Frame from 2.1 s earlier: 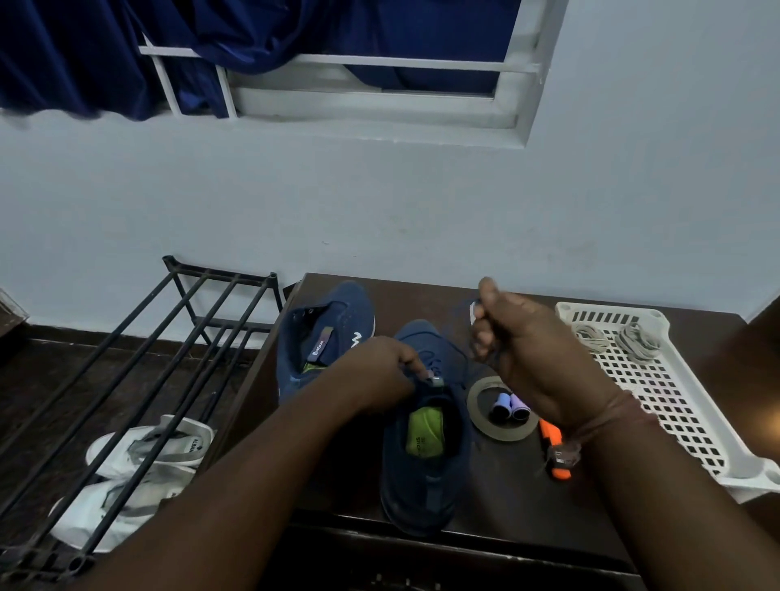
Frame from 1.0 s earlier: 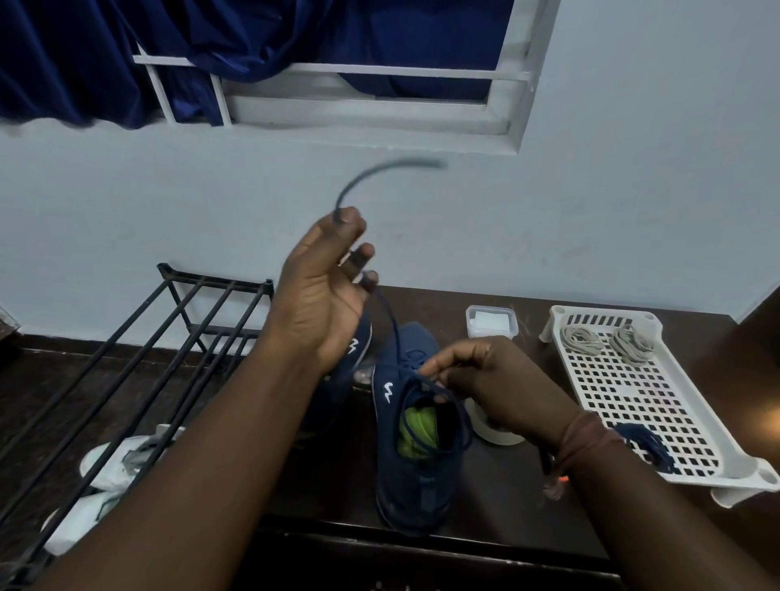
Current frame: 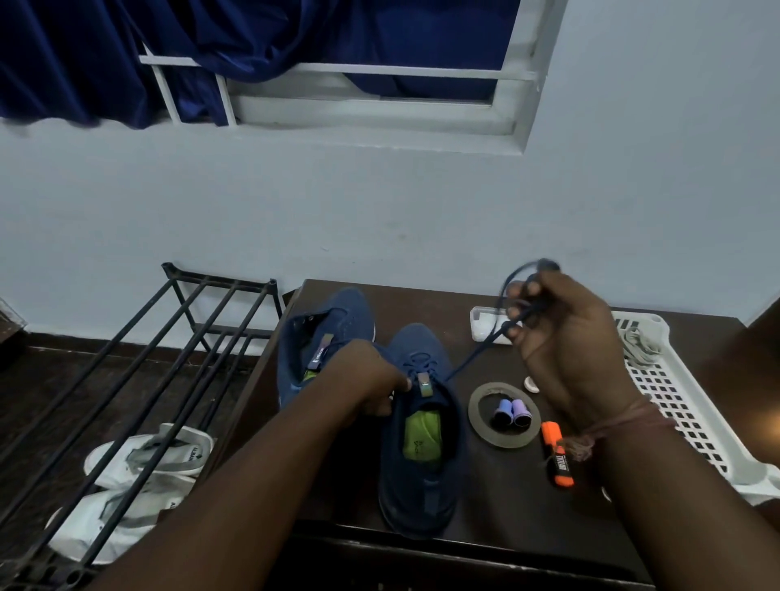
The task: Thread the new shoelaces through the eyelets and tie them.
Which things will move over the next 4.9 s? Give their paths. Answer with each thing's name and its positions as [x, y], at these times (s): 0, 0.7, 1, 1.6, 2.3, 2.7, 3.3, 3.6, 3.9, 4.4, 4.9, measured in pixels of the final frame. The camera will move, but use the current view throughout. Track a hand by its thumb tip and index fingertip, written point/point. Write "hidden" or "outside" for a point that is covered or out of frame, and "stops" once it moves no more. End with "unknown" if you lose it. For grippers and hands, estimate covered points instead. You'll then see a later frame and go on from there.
navy blue shoelace: [490, 338] [424, 372] [425, 370] [430, 363] [429, 348] [445, 380] [422, 354] [411, 369] [414, 365] [438, 350] [470, 345]
left hand: [408, 385]/[391, 378] [376, 385]/[366, 387] [375, 365]/[373, 354] [393, 350]/[393, 353] [407, 307]/[414, 328] [439, 382]/[421, 385] [391, 325]/[387, 322] [405, 376]/[387, 375] [397, 370]/[390, 366] [402, 373]/[390, 369] [397, 379]/[419, 373]
right hand: [535, 272]/[536, 293] [462, 387]/[468, 385] [463, 389]/[472, 402] [462, 392]/[460, 397] [466, 385]/[467, 394] [463, 388]/[463, 393] [434, 366]/[445, 365] [414, 390]/[426, 376] [421, 402]/[408, 374] [471, 288]/[463, 327] [551, 249]/[544, 320]

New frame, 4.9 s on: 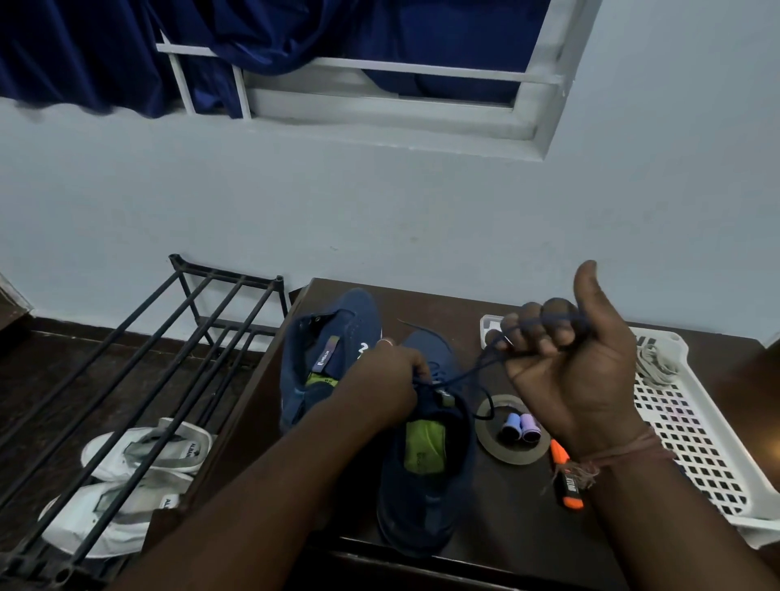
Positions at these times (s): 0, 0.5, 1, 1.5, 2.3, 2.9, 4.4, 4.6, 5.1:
navy blue shoelace: [485, 359] [436, 380] [426, 366] [435, 379] [435, 375] [431, 373] [453, 387] [433, 377] [514, 342]
left hand: [404, 387]/[427, 383] [430, 375]/[420, 367] [408, 315]/[411, 335] [429, 385]/[411, 382] [426, 381]/[398, 376] [424, 360]/[400, 356] [396, 377]/[387, 374] [397, 379]/[389, 376] [400, 374]/[394, 375]
right hand: [578, 263]/[567, 338] [460, 399]/[467, 392] [469, 401]/[475, 393] [461, 396]/[470, 390] [464, 398]/[469, 389] [437, 401]/[427, 375] [461, 334]/[499, 373] [427, 405]/[441, 398] [510, 312]/[497, 327]

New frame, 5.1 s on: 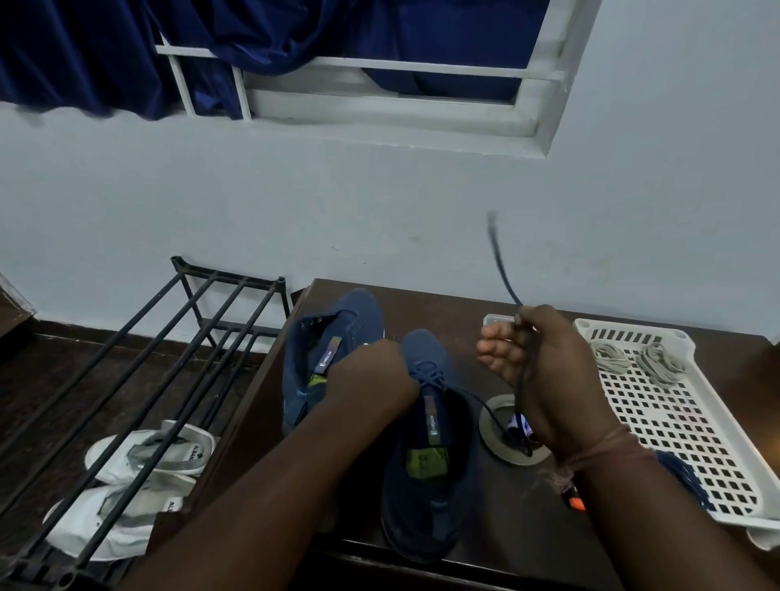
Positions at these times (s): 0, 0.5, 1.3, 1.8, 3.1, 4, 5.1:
navy blue shoelace: [518, 341] [448, 385] [450, 377] [436, 380] [426, 384] [426, 383] [509, 385]
left hand: [403, 374]/[397, 375] [424, 381]/[428, 386] [448, 361]/[437, 371] [413, 333]/[422, 348] [399, 355]/[374, 358] [409, 384]/[395, 403] [404, 385]/[396, 397]
right hand: [514, 311]/[500, 326] [453, 389]/[455, 390] [471, 410]/[482, 414] [478, 407]/[483, 417] [449, 421]/[432, 392] [429, 391]/[430, 396] [555, 309]/[545, 328]

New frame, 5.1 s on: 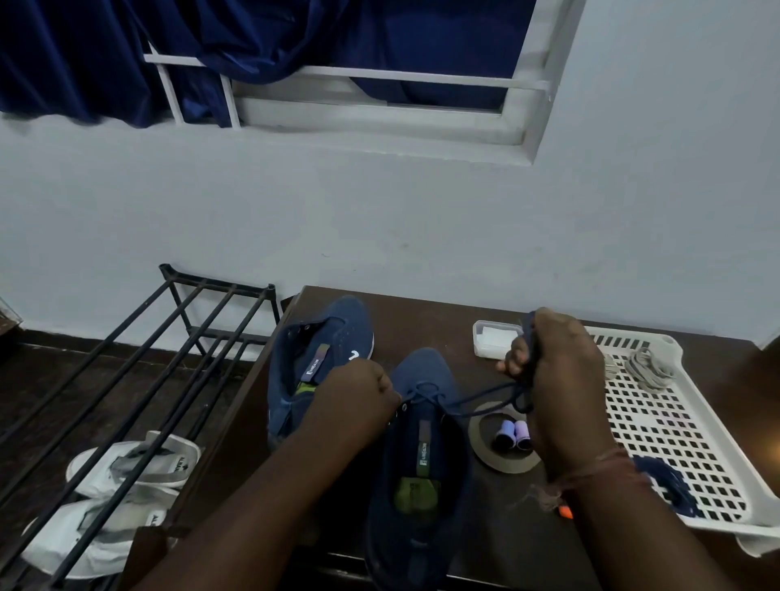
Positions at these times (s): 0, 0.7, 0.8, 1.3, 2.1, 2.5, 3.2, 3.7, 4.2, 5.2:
navy blue shoelace: [494, 392] [440, 394] [430, 389] [443, 372] [436, 370] [402, 376] [430, 392] [427, 392] [421, 392] [487, 370]
left hand: [391, 393]/[383, 405] [419, 403]/[428, 391] [407, 392]/[417, 382] [433, 348]/[433, 365] [420, 321]/[422, 346] [320, 257]/[322, 273] [401, 366]/[409, 382] [427, 388]/[399, 392] [400, 389]/[376, 410] [386, 390]/[367, 404]
right hand: [540, 314]/[529, 334] [458, 404]/[464, 405] [459, 406]/[467, 406] [462, 403]/[463, 403] [462, 400]/[464, 400] [466, 399]/[461, 394] [439, 403]/[430, 398] [425, 397]/[431, 396] [421, 404]/[419, 392] [517, 316]/[503, 332]

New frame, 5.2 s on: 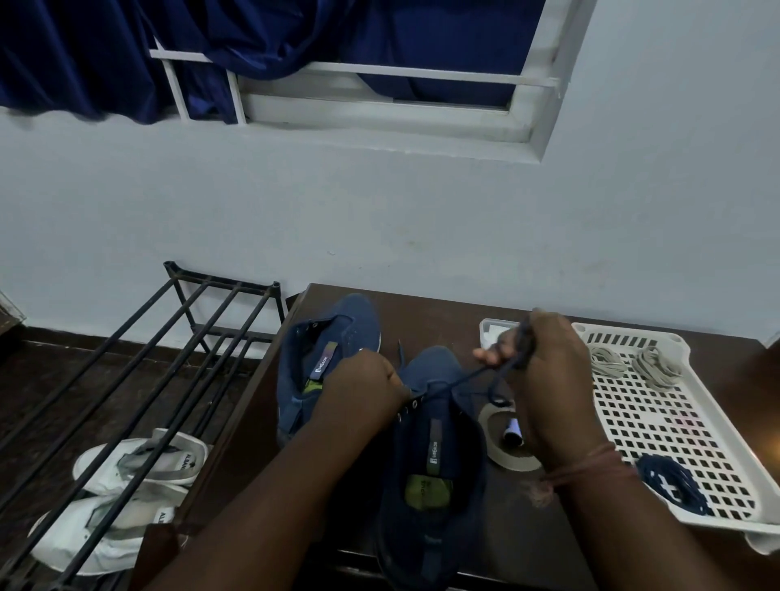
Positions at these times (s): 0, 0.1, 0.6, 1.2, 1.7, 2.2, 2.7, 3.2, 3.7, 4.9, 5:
navy blue shoelace: [500, 368] [521, 368] [496, 373] [515, 373] [492, 358] [488, 381] [491, 384] [514, 350] [539, 336] [450, 374] [450, 382]
left hand: [396, 388]/[377, 402] [398, 388]/[379, 404] [407, 383]/[397, 399] [415, 391]/[398, 409] [417, 390]/[402, 408] [417, 389]/[400, 408] [417, 392]/[400, 411] [416, 392]/[397, 409] [416, 389]/[399, 410] [427, 377]/[449, 395] [435, 378]/[454, 398]
right hand: [529, 315]/[516, 331] [568, 297]/[561, 324] [481, 373]/[480, 376] [524, 305]/[523, 336] [504, 327]/[489, 347] [467, 382]/[473, 409] [454, 372]/[478, 407] [520, 314]/[519, 330] [561, 293]/[558, 313] [453, 378]/[448, 312] [457, 379]/[435, 318]

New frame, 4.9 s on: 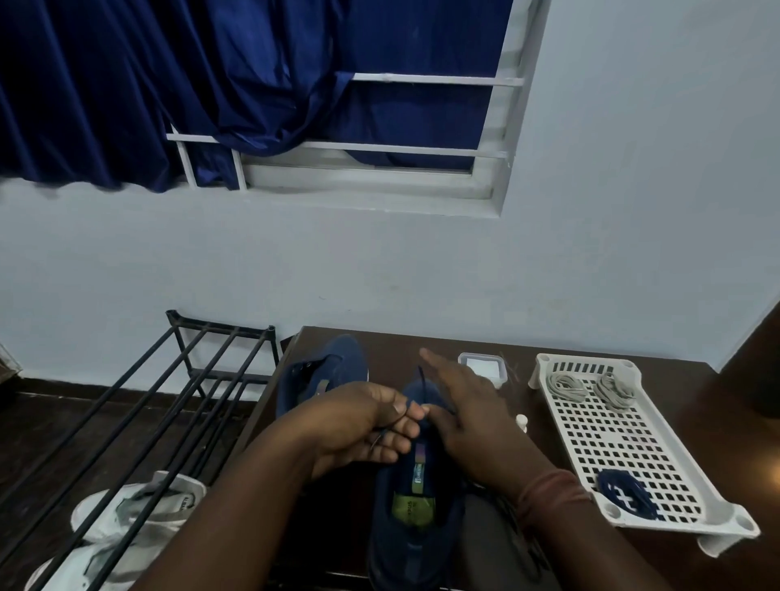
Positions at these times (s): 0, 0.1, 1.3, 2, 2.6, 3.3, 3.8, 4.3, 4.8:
navy blue shoelace: [424, 402] [423, 408] [439, 412] [442, 417] [405, 379] [404, 371] [443, 405] [402, 376] [437, 403]
left hand: [405, 405]/[423, 420] [411, 406]/[427, 421] [432, 407]/[462, 410] [431, 422]/[455, 431] [400, 374]/[423, 364] [398, 363]/[418, 344] [437, 399]/[460, 420] [393, 367]/[412, 351] [438, 388]/[471, 394]
right hand: [427, 406]/[421, 349] [430, 406]/[409, 355] [463, 385]/[453, 391] [449, 388]/[452, 392] [426, 416]/[425, 426] [426, 418]/[423, 427] [463, 376]/[460, 379] [427, 409]/[433, 425] [461, 379]/[454, 390]

